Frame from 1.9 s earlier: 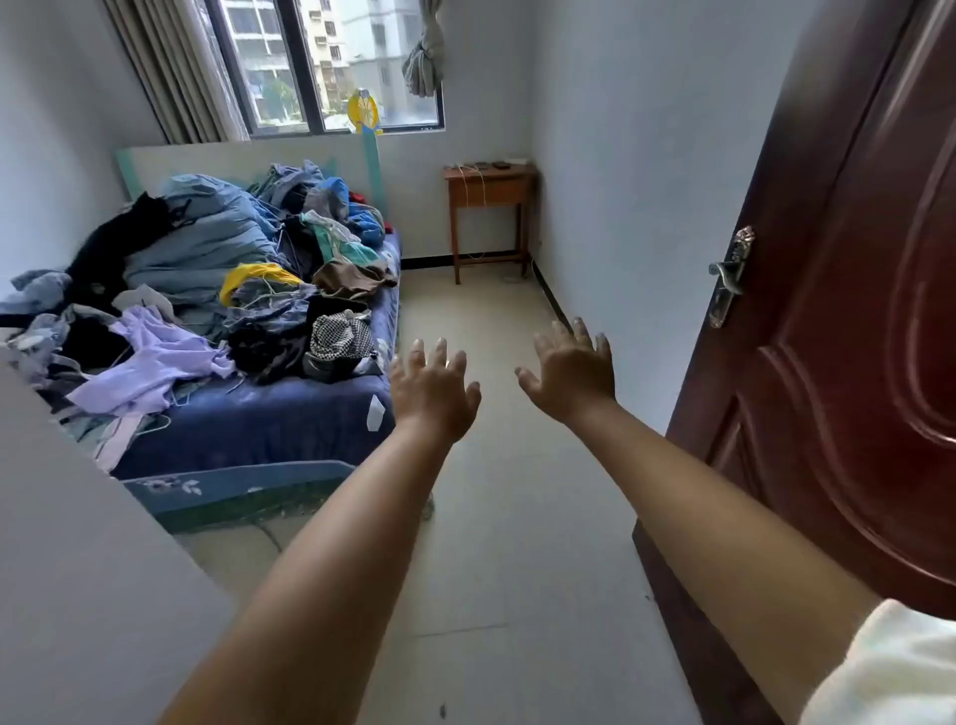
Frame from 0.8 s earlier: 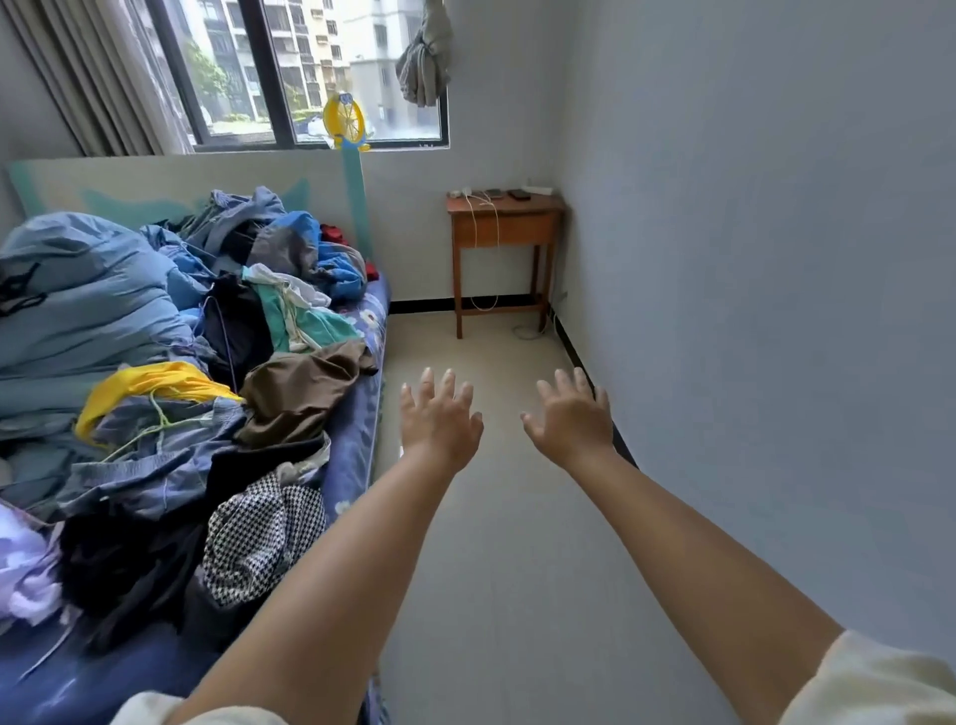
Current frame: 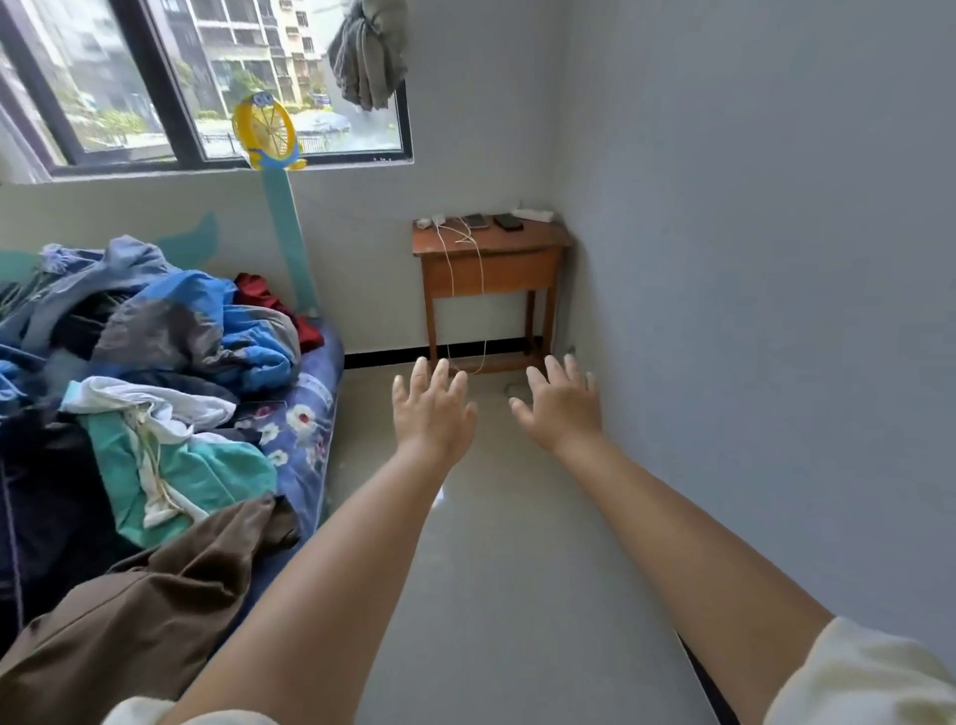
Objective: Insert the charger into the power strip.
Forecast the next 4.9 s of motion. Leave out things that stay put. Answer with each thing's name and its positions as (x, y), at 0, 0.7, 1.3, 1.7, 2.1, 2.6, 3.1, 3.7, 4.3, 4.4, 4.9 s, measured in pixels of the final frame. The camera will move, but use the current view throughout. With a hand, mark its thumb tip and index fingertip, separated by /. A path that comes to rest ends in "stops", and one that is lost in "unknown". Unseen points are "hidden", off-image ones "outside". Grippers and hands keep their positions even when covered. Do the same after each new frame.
white charger plug: (423, 223) (423, 223) (423, 223) (423, 223) (423, 223) (423, 223) (423, 223) (423, 223) (423, 224) (423, 222) (439, 195)
left hand: (473, 398)/(461, 365) (480, 246)/(475, 236) (485, 219)/(478, 214) (470, 222)/(465, 220) (449, 220)/(441, 218) (434, 231)/(422, 234) stops
right hand: (514, 398)/(531, 366) (513, 250)/(523, 241) (505, 217)/(510, 213) (495, 220)/(500, 219) (471, 218)/(472, 217) (438, 217)/(434, 214) (437, 218)/(431, 214) (439, 213)/(434, 213) (428, 225)/(420, 224) (427, 223)/(418, 220) (442, 198)/(438, 192)

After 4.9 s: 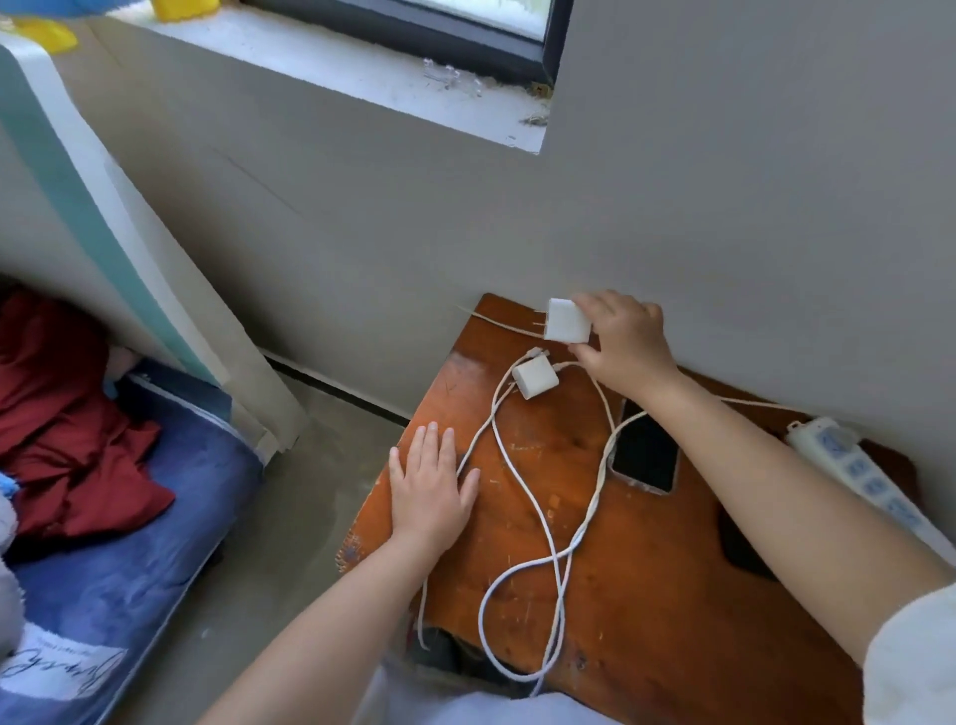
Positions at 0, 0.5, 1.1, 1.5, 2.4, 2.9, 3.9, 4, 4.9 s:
white charger plug: (568, 320) (923, 502) (915, 490) (908, 476) (908, 473) (913, 471) (909, 469) hidden hidden
white charging cable: (565, 553) (606, 569) (620, 591) (630, 586) stops
left hand: (479, 460)/(451, 417) (686, 503)/(689, 452) (722, 513)/(716, 464) (732, 508)/(714, 461) (754, 519)/(699, 479) (731, 505)/(681, 487) (714, 518)/(685, 479) (713, 517)/(685, 478) (724, 502)/(675, 497)
right hand: (574, 341)/(576, 300) (893, 524)/(941, 493) (900, 502)/(915, 483) (892, 490)/(903, 479) (900, 482)/(899, 456) (901, 480)/(905, 453) (862, 466)/(896, 472) (861, 464)/(884, 460) (853, 461)/(880, 443)

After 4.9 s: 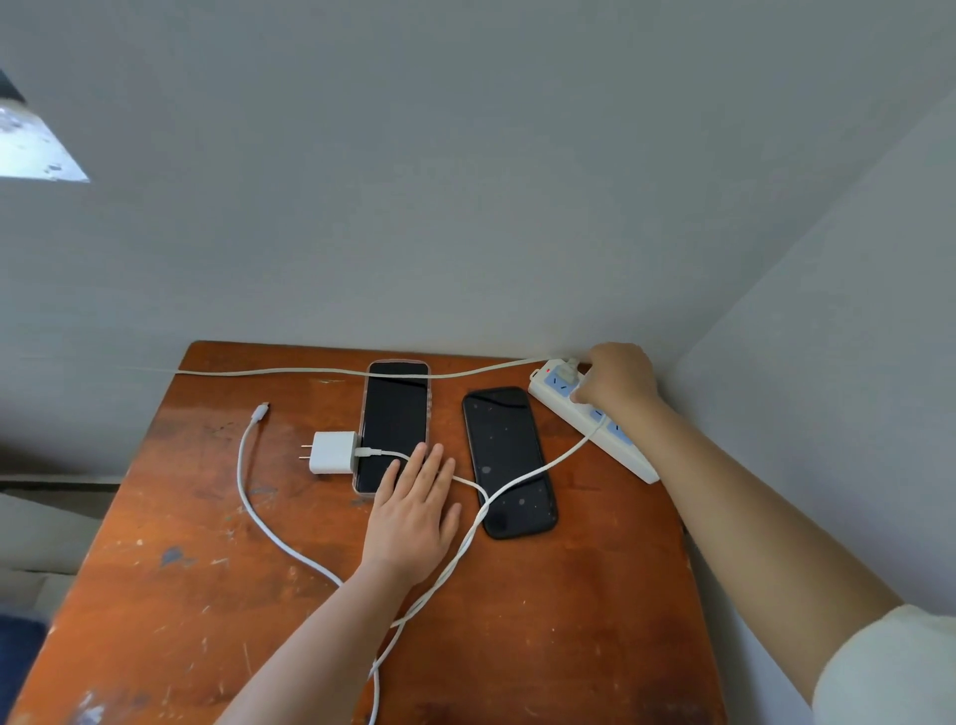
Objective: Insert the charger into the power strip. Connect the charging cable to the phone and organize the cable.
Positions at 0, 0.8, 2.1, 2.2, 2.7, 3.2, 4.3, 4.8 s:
white charging cable: (421, 601) (423, 606) (359, 655) (344, 651) (369, 546) (347, 565) (350, 592) (373, 632)
white charging cable: (391, 643) (391, 643) (377, 650) (351, 678) (239, 640) (113, 645) outside outside
left hand: (457, 482)/(440, 486) (463, 490)/(452, 442) (220, 653)/(264, 557) (215, 657)/(266, 560) (310, 657)/(312, 647) (251, 560)/(261, 554) (197, 580)/(208, 509) (172, 581)/(203, 507)
right hand: (570, 393)/(592, 367) (572, 391)/(594, 350) outside outside (363, 517)/(363, 551) (321, 576)/(351, 520) (305, 557)/(311, 543) (252, 571)/(289, 531)

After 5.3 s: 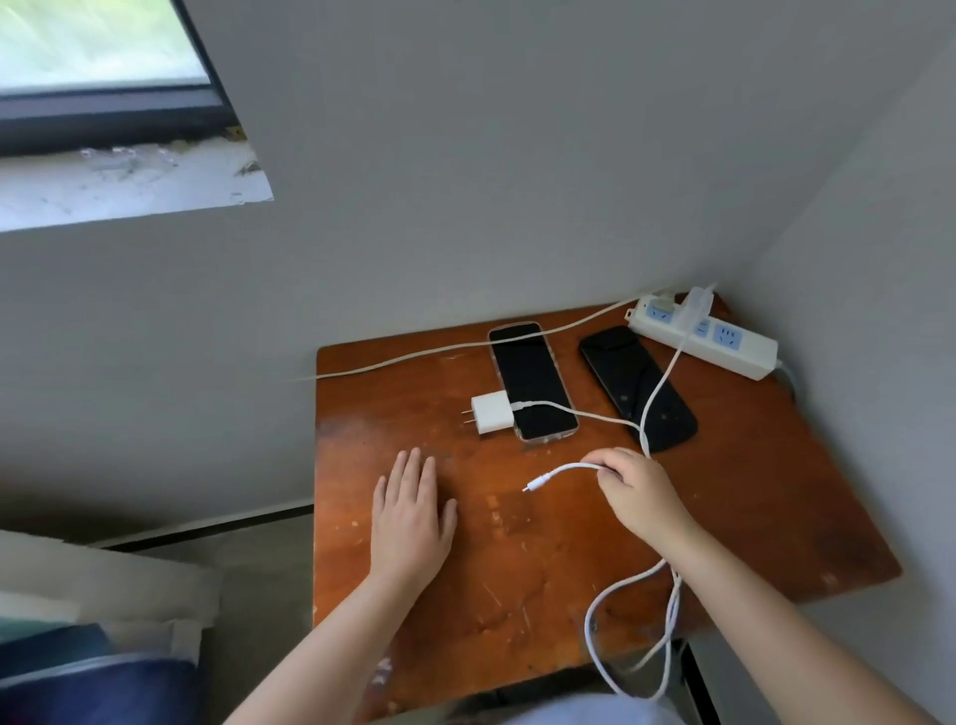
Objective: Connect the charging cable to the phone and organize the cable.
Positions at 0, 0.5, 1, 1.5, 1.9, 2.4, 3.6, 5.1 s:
white charger plug: (491, 411) (511, 486) (536, 508) stops
phone in clear case: (532, 381) (532, 381) (537, 381) (523, 406) (499, 411) (495, 426) (498, 441) (477, 442)
white charging cable: (635, 493) (656, 476) (666, 480) (698, 505) (693, 557) (696, 552) (692, 558) (689, 520)
left hand: (455, 487)/(428, 447) (531, 491)/(532, 439) (511, 415)/(555, 373) (546, 451)/(584, 390) (537, 452)/(533, 361) (541, 461)/(528, 365) (549, 474)/(536, 386) (494, 513)/(511, 419)
right hand: (600, 461)/(580, 450) (632, 398)/(617, 396) (614, 458)/(600, 456) (624, 421)/(615, 423) (611, 401)/(605, 408) (614, 400)/(603, 416) (600, 428)/(598, 434) (575, 462)/(568, 485)

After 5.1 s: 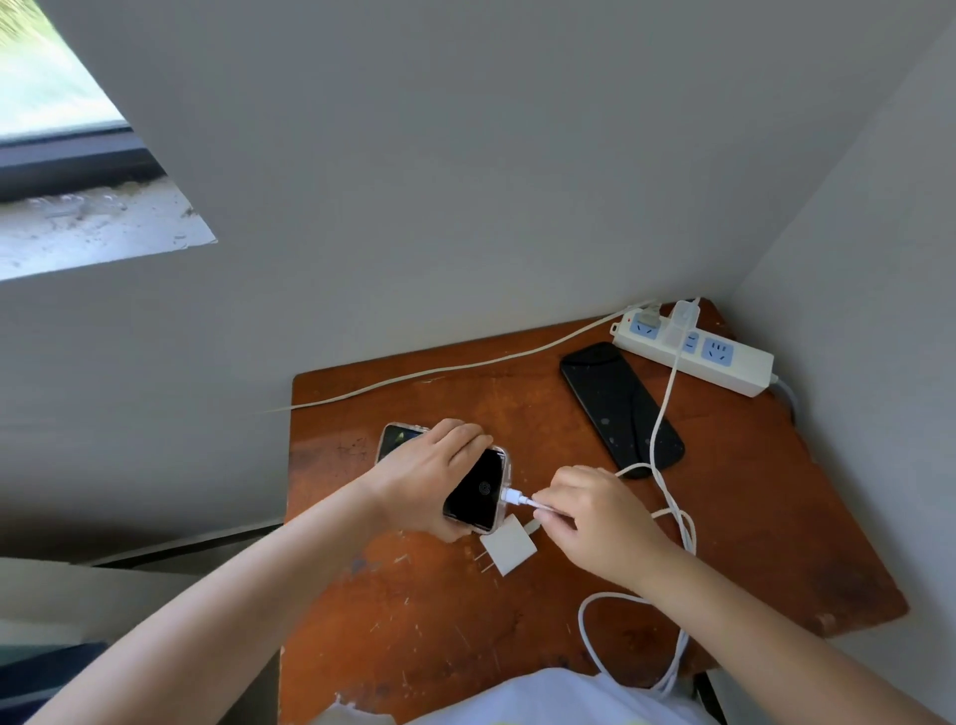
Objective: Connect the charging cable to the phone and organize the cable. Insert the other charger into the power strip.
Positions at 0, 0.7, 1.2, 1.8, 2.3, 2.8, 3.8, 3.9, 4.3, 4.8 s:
white charger plug: (508, 546) (508, 546) (508, 546) (511, 523) (553, 439) (646, 431) (763, 449) (700, 446) (666, 462) (655, 463)
phone in clear case: (444, 477) (363, 462) stops
white charging cable: (672, 553) (610, 610) stops
white charging cable: (689, 531) (689, 531) (689, 531) (671, 553) (674, 548) (674, 544) (670, 563) (649, 569) (635, 565) (619, 565)
left hand: (458, 554)/(478, 452) (350, 503)/(417, 479) (383, 526)/(431, 485) (510, 545)/(505, 490) (557, 461)/(538, 408) (644, 452)/(630, 398) (681, 420)/(670, 423) (671, 423)/(664, 436) (654, 456)/(638, 448) (667, 470)/(640, 456)
right hand: (535, 506)/(533, 526) (516, 559)/(507, 546) (539, 553)/(532, 534) (683, 595)/(675, 583) (719, 472)/(706, 456) (728, 441)/(706, 415) (797, 436)/(813, 447) (741, 453)/(765, 470) (704, 492)/(711, 511) (702, 510)/(691, 521)

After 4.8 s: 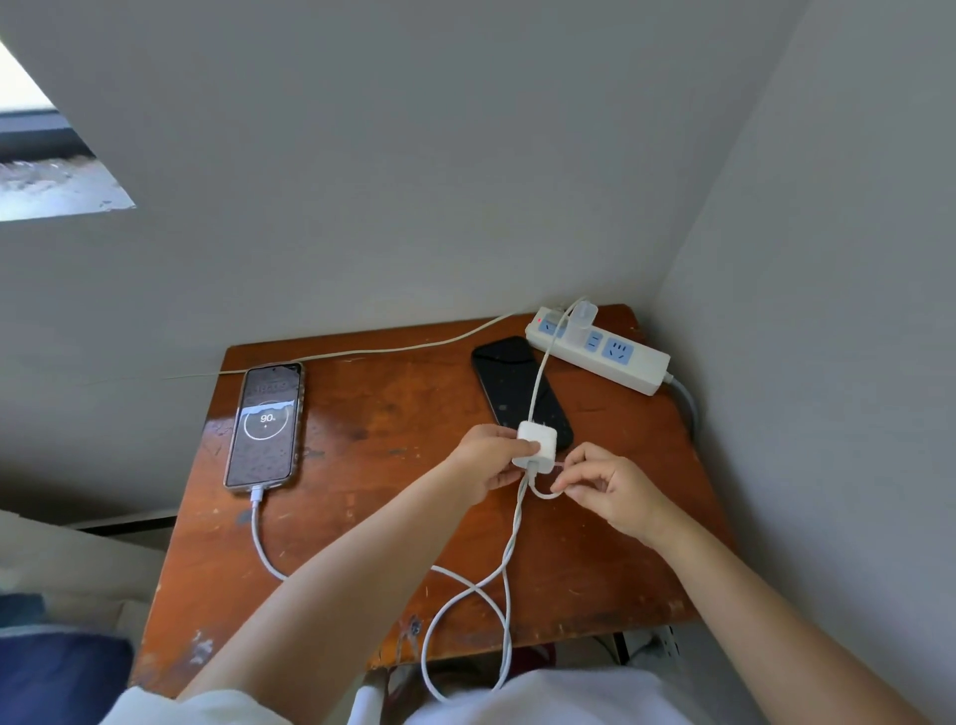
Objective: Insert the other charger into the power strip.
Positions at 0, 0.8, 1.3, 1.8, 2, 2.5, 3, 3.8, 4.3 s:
white charger plug: (535, 445) (549, 391) (608, 420) (632, 380) (635, 387) (587, 329) (385, 337) (584, 418) (667, 387)
white charging cable: (481, 584) (481, 584) (481, 584) (481, 584) (481, 584) (481, 584) (481, 584) (481, 584) (488, 557)
white charging cable: (509, 550) (556, 502) (563, 534) (549, 522) (555, 527) (564, 520) (517, 521) (572, 564) (576, 543)
left hand: (538, 450)/(523, 439) (540, 386)/(534, 372) (564, 391)/(576, 374) (616, 395)/(629, 336) (626, 387)/(636, 338) (586, 339)/(567, 305) (391, 342)/(375, 344) (569, 421)/(573, 411) (531, 382)/(534, 358)
right hand: (559, 488)/(541, 494) (583, 375)/(568, 348) (623, 416)/(624, 393) (640, 391)/(660, 359) (647, 404)/(661, 366) (666, 418)/(659, 398) (545, 401)/(533, 383) (592, 425)/(590, 385) (674, 375)/(712, 344)

